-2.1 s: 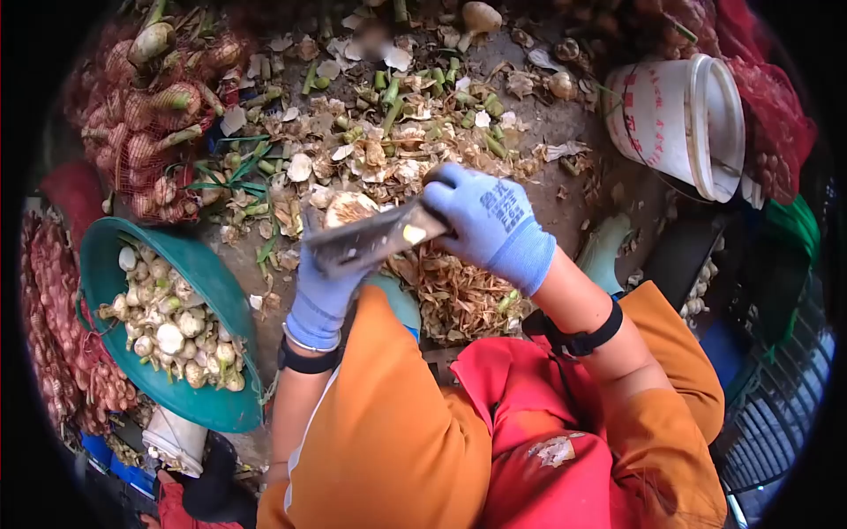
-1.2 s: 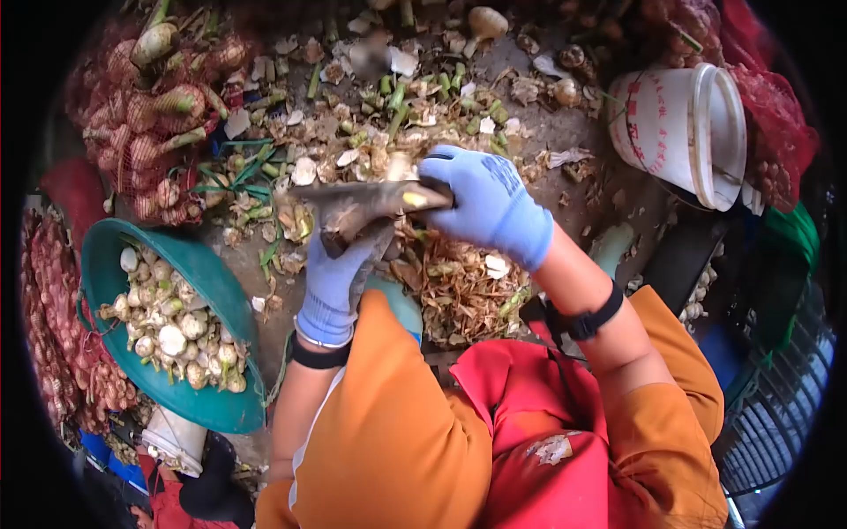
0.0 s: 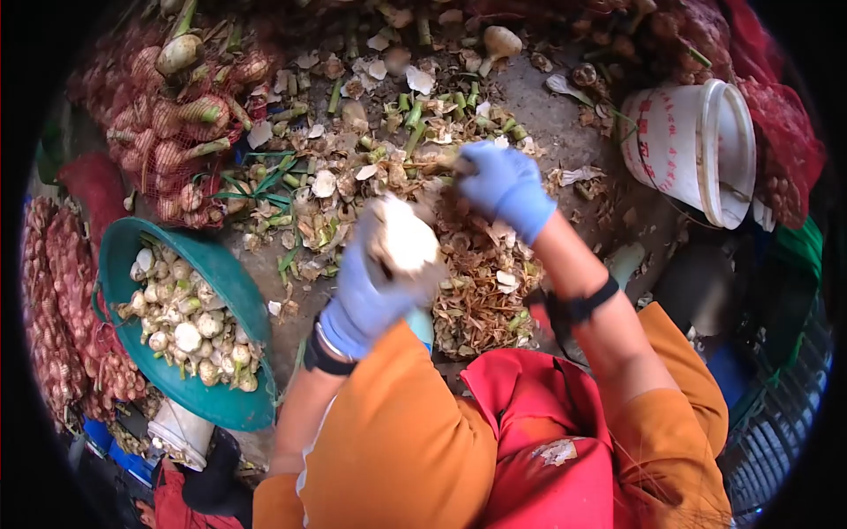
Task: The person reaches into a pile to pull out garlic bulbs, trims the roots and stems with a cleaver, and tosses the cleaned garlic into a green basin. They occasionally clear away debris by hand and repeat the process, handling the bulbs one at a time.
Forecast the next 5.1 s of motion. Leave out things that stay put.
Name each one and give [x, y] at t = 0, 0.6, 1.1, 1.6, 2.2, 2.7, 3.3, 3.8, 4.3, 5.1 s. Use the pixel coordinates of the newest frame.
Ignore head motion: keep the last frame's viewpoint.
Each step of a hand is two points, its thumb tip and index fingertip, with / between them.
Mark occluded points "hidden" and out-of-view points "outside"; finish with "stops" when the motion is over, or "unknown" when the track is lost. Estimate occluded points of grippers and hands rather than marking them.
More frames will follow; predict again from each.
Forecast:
steel cleaver: [434, 165] [459, 84] [389, 170] [380, 161] [399, 131] hidden hidden hidden hidden [469, 98]
garlic bulb: [404, 241] [135, 346] hidden hidden hidden hidden hidden hidden hidden hidden
garlic bulb: [502, 41] [502, 41] [364, 187] [362, 221] [289, 199] hidden hidden hidden hidden hidden
garlic bulb: hidden hidden hidden hidden hidden hidden hidden hidden [356, 145] [388, 166]
left hand: [444, 269]/[413, 211] [161, 245]/[189, 218] [374, 217]/[345, 175] [345, 246]/[344, 182] [287, 203]/[263, 173] [176, 35]/[147, 29] unknown
right hand: [465, 176]/[467, 169] [471, 102]/[474, 85] [399, 186]/[407, 168] [413, 170]/[413, 154] [424, 140]/[428, 129] outside unknown

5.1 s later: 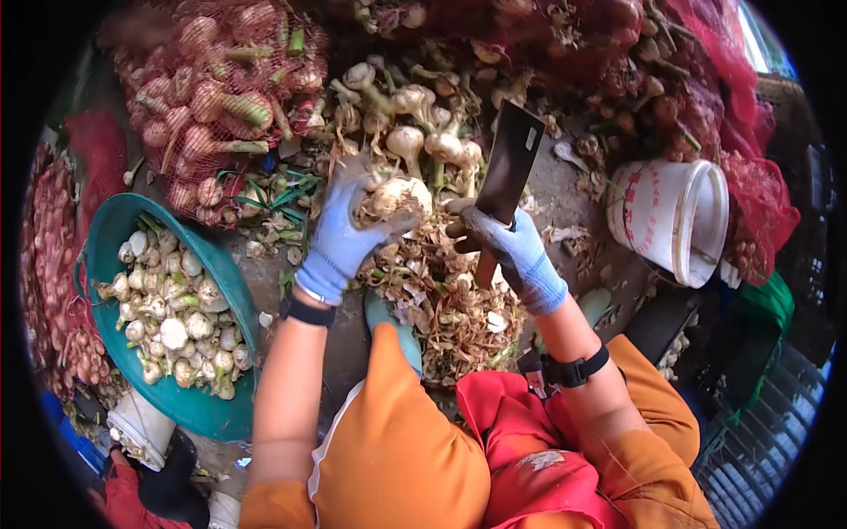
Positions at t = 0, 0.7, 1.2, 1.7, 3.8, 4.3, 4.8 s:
steel cleaver: [508, 165] [391, 308] [452, 175] [482, 174] [462, 179] [441, 218] [369, 273]
garlic bulb: [400, 201] [380, 258] [419, 253] [210, 324] hidden hidden hidden
garlic bulb: hidden hidden hidden hidden [422, 286] [336, 254] hidden
garlic bulb: [405, 140] [405, 140] [405, 140] [405, 140] [405, 140] [405, 140] [365, 207]
left hand: [391, 216]/[373, 167] [411, 286]/[403, 249] [444, 309]/[405, 233] [243, 287]/[277, 238] [441, 307]/[409, 238] [330, 253]/[318, 224] [379, 253]/[386, 224]
right hand: [466, 211]/[455, 210] [442, 282]/[441, 258] [448, 226]/[444, 228] [495, 226]/[496, 218] [463, 230]/[465, 226] [452, 236]/[457, 224] [397, 287]/[402, 273]

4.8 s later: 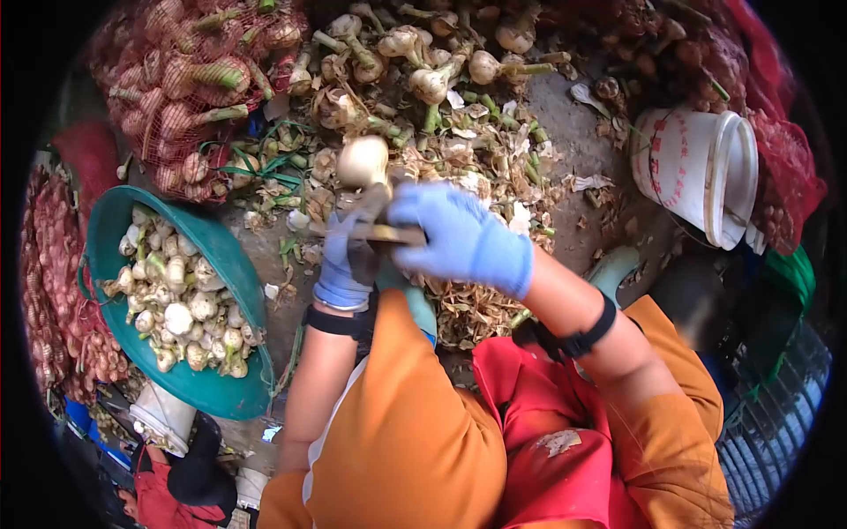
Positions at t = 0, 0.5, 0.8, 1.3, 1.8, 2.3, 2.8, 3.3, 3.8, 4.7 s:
steel cleaver: [364, 233] [372, 261] [460, 103] [451, 166] [451, 110] [418, 101] [396, 221] [379, 236] [354, 218] [291, 156]
garlic bulb: [363, 161] [374, 211] [403, 231] [363, 226] [310, 225] [233, 291] hidden hidden hidden hidden
garlic bulb: hidden [392, 96] [392, 96] [392, 96] [392, 96] [392, 96] [375, 196] [377, 213] [389, 243] hidden
left hand: [375, 209]/[383, 175] [409, 242]/[368, 186] [440, 275]/[393, 194] [374, 220]/[348, 183] [314, 217]/[295, 181] [202, 250]/[217, 220] [405, 235]/[367, 184] [407, 250]/[401, 217] [391, 233]/[378, 190] [286, 208]/[322, 190]
right hand: [397, 246]/[403, 230] [432, 234]/[431, 205] [453, 169]/[451, 169] [470, 184]/[479, 173] [473, 152]/[475, 142] [431, 131]/[433, 115] [444, 223]/[449, 200] [429, 219]/[431, 197] [411, 209]/[412, 186] [337, 189]/[341, 166]

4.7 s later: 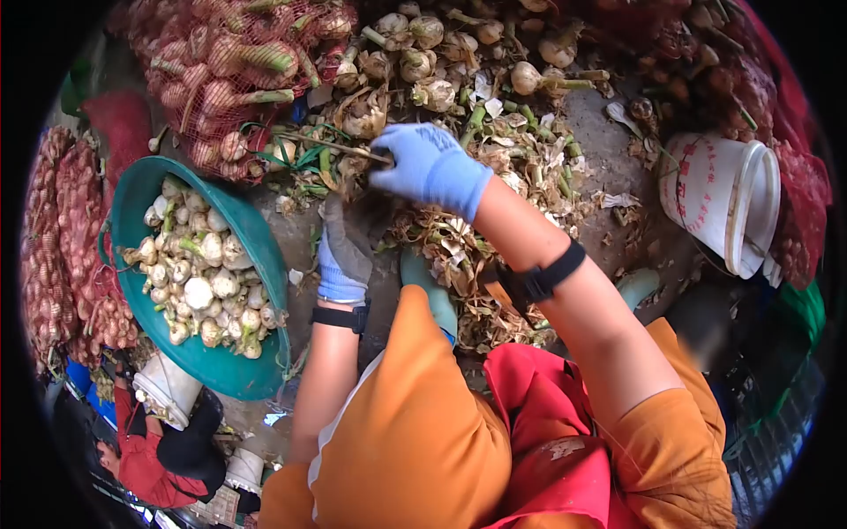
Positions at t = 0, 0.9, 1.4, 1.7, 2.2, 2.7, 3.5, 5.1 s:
steel cleaver: [333, 145] [374, 260] [493, 99] [448, 137] [528, 144] [746, 268] [447, 233] [490, 145]
garlic bulb: [364, 116] [383, 204] [392, 244] [418, 235] [405, 238] hidden hidden hidden
garlic bulb: [434, 94] [434, 94] [434, 94] [434, 94] [434, 94] [434, 93] [413, 193] [366, 194]
left hand: [324, 196]/[360, 182] [421, 242]/[395, 190] [386, 226]/[374, 190] [431, 244]/[408, 193] [414, 236]/[400, 195] [420, 111]/[412, 73] [411, 208]/[419, 176] [391, 200]/[364, 156]
right hand: [377, 182]/[382, 160] [436, 242]/[430, 211] [484, 143]/[483, 141] [435, 202]/[439, 192] [514, 207]/[507, 205] [748, 287]/[738, 262] [510, 225]/[512, 199] [527, 179]/[536, 173]

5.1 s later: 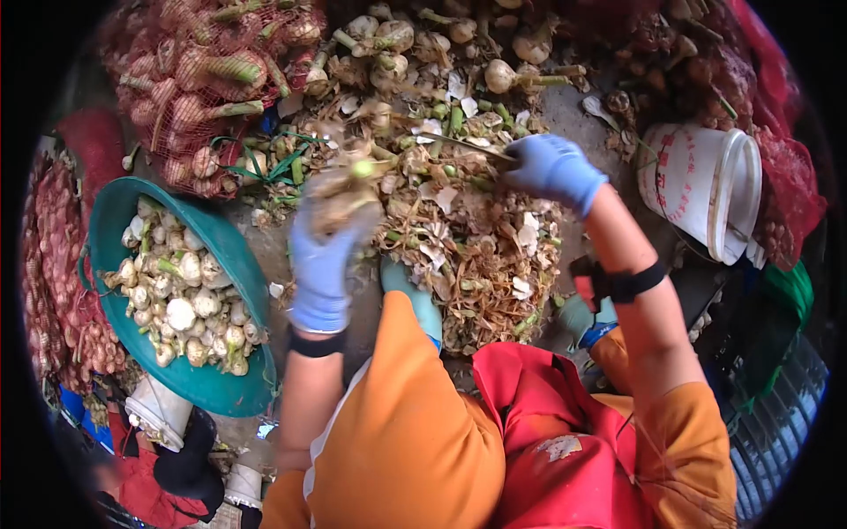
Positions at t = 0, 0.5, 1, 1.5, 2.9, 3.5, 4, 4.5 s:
steel cleaver: [466, 147] [437, 106] [385, 237] [453, 154] [444, 165] [450, 69] [498, 99] [738, 176]
garlic bulb: [499, 75] [389, 177] [382, 199] [356, 214] hidden hidden hidden hidden
garlic bulb: hidden [523, 88] [523, 88] [523, 88] [412, 245] [234, 248] hidden hidden
garlic bulb: [389, 70] [389, 70] [389, 70] [389, 70] [389, 70] [389, 70] [389, 70] [412, 88]
left hand: [367, 211]/[337, 167] [398, 208]/[373, 164] [426, 248]/[392, 192] [337, 211]/[336, 183] [383, 242]/[392, 199] [211, 223]/[228, 191] [365, 129]/[360, 98] [391, 81]/[362, 43]
right hand: [504, 180]/[514, 173] [422, 168]/[417, 177] [450, 200]/[447, 178] [471, 167]/[479, 156] [465, 172]/[463, 161] [475, 115]/[475, 103] [510, 123]/[514, 105] [716, 180]/[723, 176]

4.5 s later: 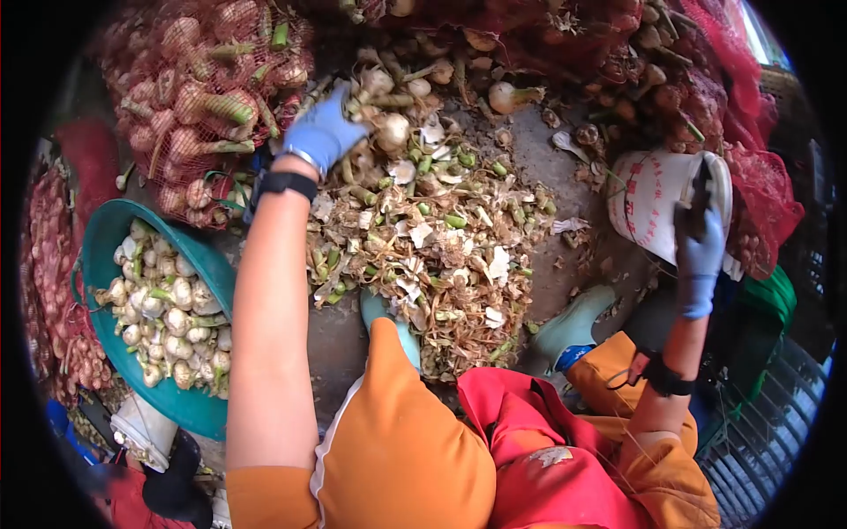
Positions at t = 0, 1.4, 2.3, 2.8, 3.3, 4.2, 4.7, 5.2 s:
steel cleaver: [700, 198] [437, 208] [437, 184] [379, 266] [432, 200] [386, 174] [401, 129] [392, 195]
garlic bulb: [390, 131] [408, 293] [139, 285] hidden hidden hidden hidden hidden
garlic bulb: hidden [369, 180] [376, 182] [376, 230] [392, 272] [292, 206] [213, 264] hidden
garlic bulb: hidden [344, 149] [344, 149] [344, 149] [344, 149] [344, 149] [344, 149] [338, 211]
left hand: [372, 124]/[347, 85] [421, 323]/[418, 257] [369, 182]/[352, 152] [386, 260]/[374, 221] [401, 277]/[378, 234] [312, 227]/[292, 193] [197, 254]/[212, 230] [355, 226]/[346, 206]
right hand: [678, 205]/[686, 200] [450, 214]/[451, 209] [456, 222]/[465, 216] [433, 250]/[426, 226] [440, 205]/[445, 199] [394, 192]/[404, 180] [406, 150]/[411, 134] [393, 237]/[400, 222]

